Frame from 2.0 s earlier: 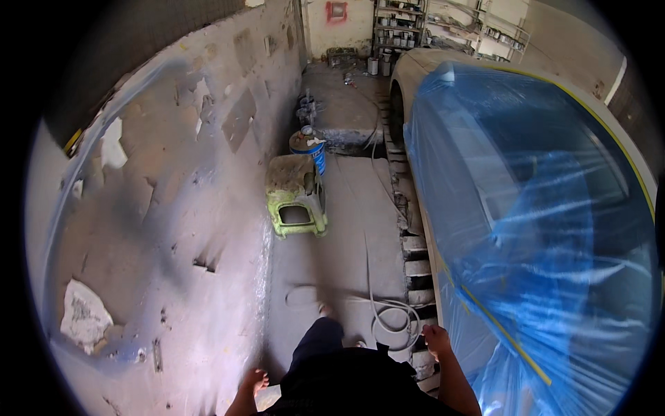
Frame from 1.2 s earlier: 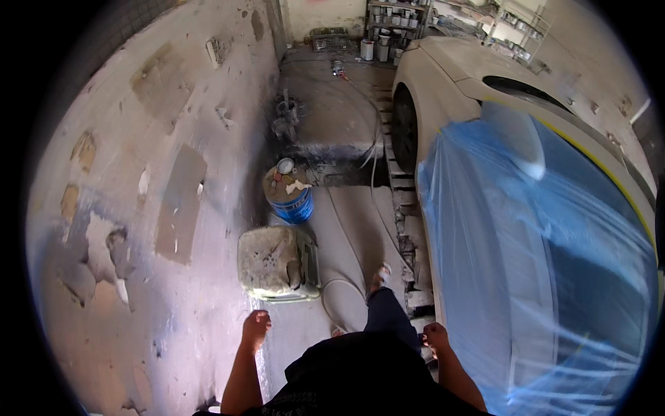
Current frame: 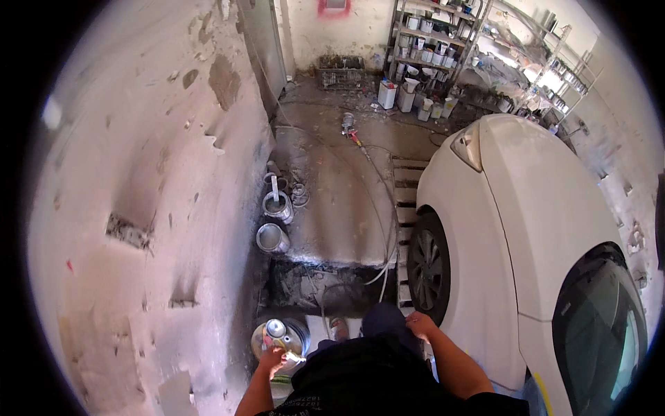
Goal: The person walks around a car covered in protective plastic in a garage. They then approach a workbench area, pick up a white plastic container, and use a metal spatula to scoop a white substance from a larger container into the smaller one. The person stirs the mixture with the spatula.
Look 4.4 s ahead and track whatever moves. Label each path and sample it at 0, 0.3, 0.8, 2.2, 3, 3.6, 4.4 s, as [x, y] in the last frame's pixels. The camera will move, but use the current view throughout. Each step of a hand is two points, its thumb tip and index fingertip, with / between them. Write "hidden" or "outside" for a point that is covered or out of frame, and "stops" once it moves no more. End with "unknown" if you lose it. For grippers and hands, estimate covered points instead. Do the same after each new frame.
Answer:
left hand: [284, 352]/[285, 354] [285, 299]/[287, 300] [310, 181]/[311, 183] [367, 93]/[366, 97] [378, 79]/[376, 82] [398, 106]/[390, 108] [410, 102]/[407, 98]
right hand: [405, 323]/[406, 321] [392, 264]/[391, 271] [404, 193]/[405, 204] [437, 107]/[439, 114] [438, 97]/[440, 102] [424, 89]/[426, 93] [421, 84]/[422, 85]

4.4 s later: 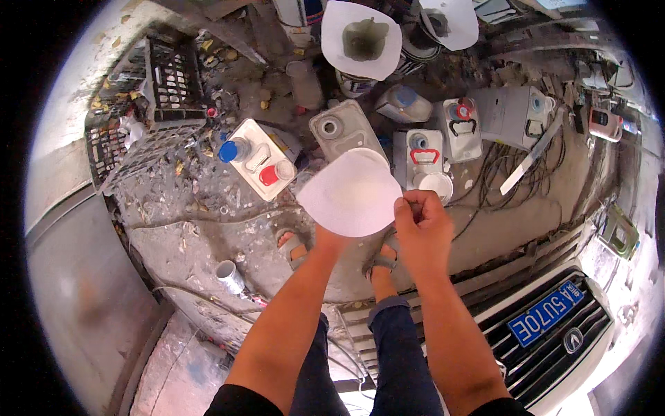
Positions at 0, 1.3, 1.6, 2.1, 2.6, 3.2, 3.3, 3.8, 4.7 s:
white paper cone strainer: [351, 193] [461, 195] [447, 187] [336, 129] [149, 94] stops
white plastic mixing cup: hidden [372, 189] [320, 229] [206, 289] [192, 291] [349, 202] [360, 182] [370, 173] [366, 173]
left hand: [359, 212]/[344, 186] [356, 200]/[338, 167] [339, 231]/[314, 203] [271, 278]/[233, 259] [255, 280]/[214, 265] [340, 217]/[326, 196] [346, 199]/[333, 181] [355, 188]/[332, 168] [328, 335]/[318, 326]
right hand: [401, 200]/[405, 199] [471, 225]/[464, 222] [465, 224]/[461, 224] [297, 172]/[300, 165] [322, 272]/[322, 269] [406, 334]/[408, 324] [411, 335]/[413, 326] [414, 329]/[414, 323] [531, 143]/[536, 154]

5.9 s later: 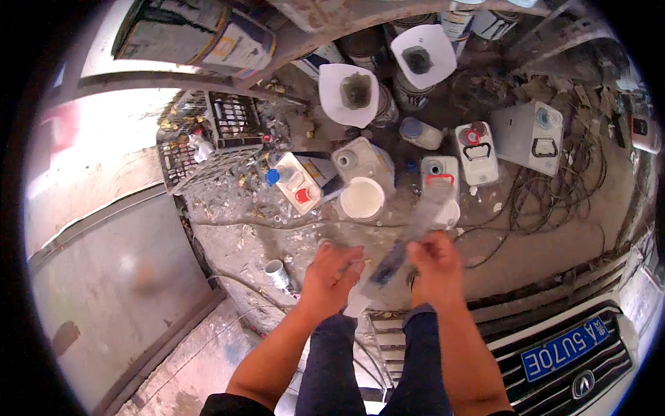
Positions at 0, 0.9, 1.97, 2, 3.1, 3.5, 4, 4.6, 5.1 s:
long metal stirring spatula: [399, 250] [310, 165] [298, 181] stops
large rectangular metal can with black handle: [530, 136] [530, 136] [533, 137] [535, 136] [525, 292] [436, 330] [404, 329] [397, 330] [391, 329]
small translucent screw cap: [550, 118] [550, 118] [550, 118] [550, 118] [533, 302] [406, 332] hidden hidden hidden
left hand: [360, 268]/[360, 253] [297, 179]/[297, 176] [322, 316]/[321, 313] [323, 321]/[324, 319] [408, 339]/[414, 319] [400, 362]/[414, 358] [362, 353]/[363, 348] [356, 360]/[357, 355] [345, 358]/[343, 353]
right hand: [414, 246]/[420, 243] [349, 283]/[356, 274] [535, 168]/[562, 162] [535, 161]/[566, 155] [525, 334]/[549, 299] [446, 364]/[436, 336] [417, 361]/[396, 333] [407, 357]/[385, 336] [389, 351]/[374, 334]

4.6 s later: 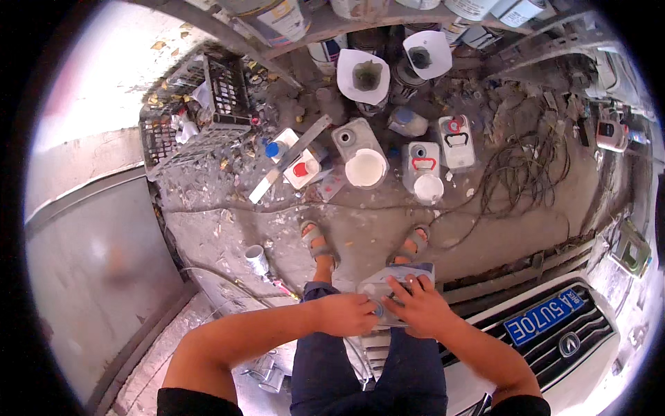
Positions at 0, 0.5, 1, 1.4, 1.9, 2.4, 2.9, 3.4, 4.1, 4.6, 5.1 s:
large rectangular metal can with black handle: [398, 292] [413, 291] [411, 277] [394, 272] [372, 251] [368, 256] [366, 266] [382, 244] [380, 237] stops
small translucent screw cap: hidden hidden [340, 297] [313, 275] [289, 182] stops
left hand: [361, 328]/[363, 321] [349, 328]/[347, 322] [335, 283]/[337, 295] [309, 263]/[308, 271] [298, 187]/[291, 187] [305, 209]/[292, 200] [331, 312]/[313, 297] stops
right hand: [408, 320]/[387, 299] [392, 314]/[377, 298] [380, 300]/[374, 282] [385, 297]/[376, 270] [406, 295]/[406, 258] [414, 296]/[419, 255] [415, 262]/[422, 225] [406, 221]/[420, 192] [391, 207]/[411, 179] [394, 207]/[416, 182] [395, 207]/[416, 183]

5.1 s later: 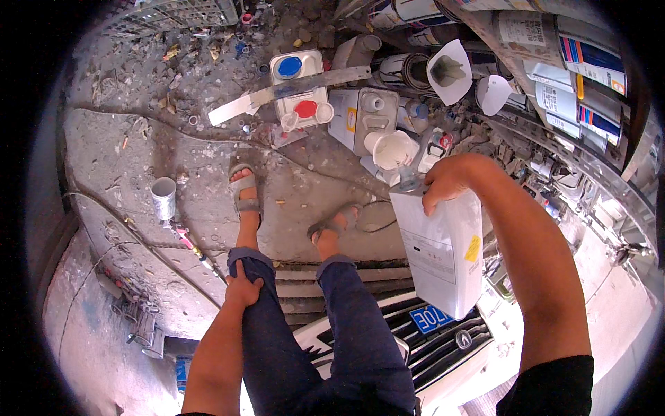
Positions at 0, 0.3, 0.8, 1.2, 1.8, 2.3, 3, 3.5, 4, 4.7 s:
large rectangular metal can with black handle: [442, 250] [442, 249] [441, 250] [439, 251] [439, 251] [427, 243] [457, 241] [452, 240] [431, 243] [433, 245]
left hand: [260, 282]/[233, 261] [261, 281]/[233, 260] [261, 281]/[233, 260] [261, 282]/[233, 261] [260, 281]/[234, 260] [260, 280]/[232, 259] [251, 282]/[230, 262] [267, 306]/[253, 291] [260, 301]/[249, 292] [259, 300]/[249, 292]
right hand: [433, 214]/[436, 191] [433, 214]/[437, 192] [430, 214]/[443, 200] [433, 216]/[437, 195] [434, 219]/[437, 194] [442, 233]/[440, 193] [477, 275]/[493, 226] [465, 269]/[481, 225] [443, 243]/[444, 203] [436, 231]/[437, 200]

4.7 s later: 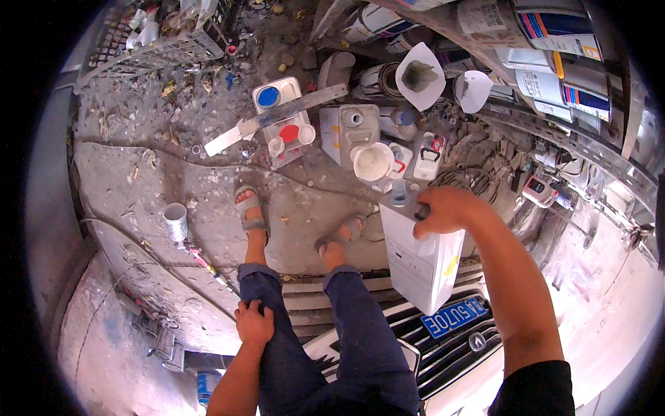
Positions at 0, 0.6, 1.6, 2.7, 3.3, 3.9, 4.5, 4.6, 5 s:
large rectangular metal can with black handle: [422, 250] [426, 254] [424, 252] [423, 253] [418, 252] [426, 248] [495, 270] [501, 250] [483, 183]
left hand: [266, 310]/[258, 303] [266, 308]/[258, 303] [265, 308]/[258, 303] [265, 308]/[258, 303] [264, 307]/[257, 302] [264, 305]/[255, 300] [264, 297]/[252, 293] stops
right hand: [421, 236]/[424, 205] [418, 230]/[423, 202] [413, 223]/[422, 203] [409, 219]/[420, 201] [415, 228]/[419, 200] [456, 290]/[466, 238] [508, 306]/[530, 279] [510, 277]/[534, 256] [487, 193]/[506, 191]

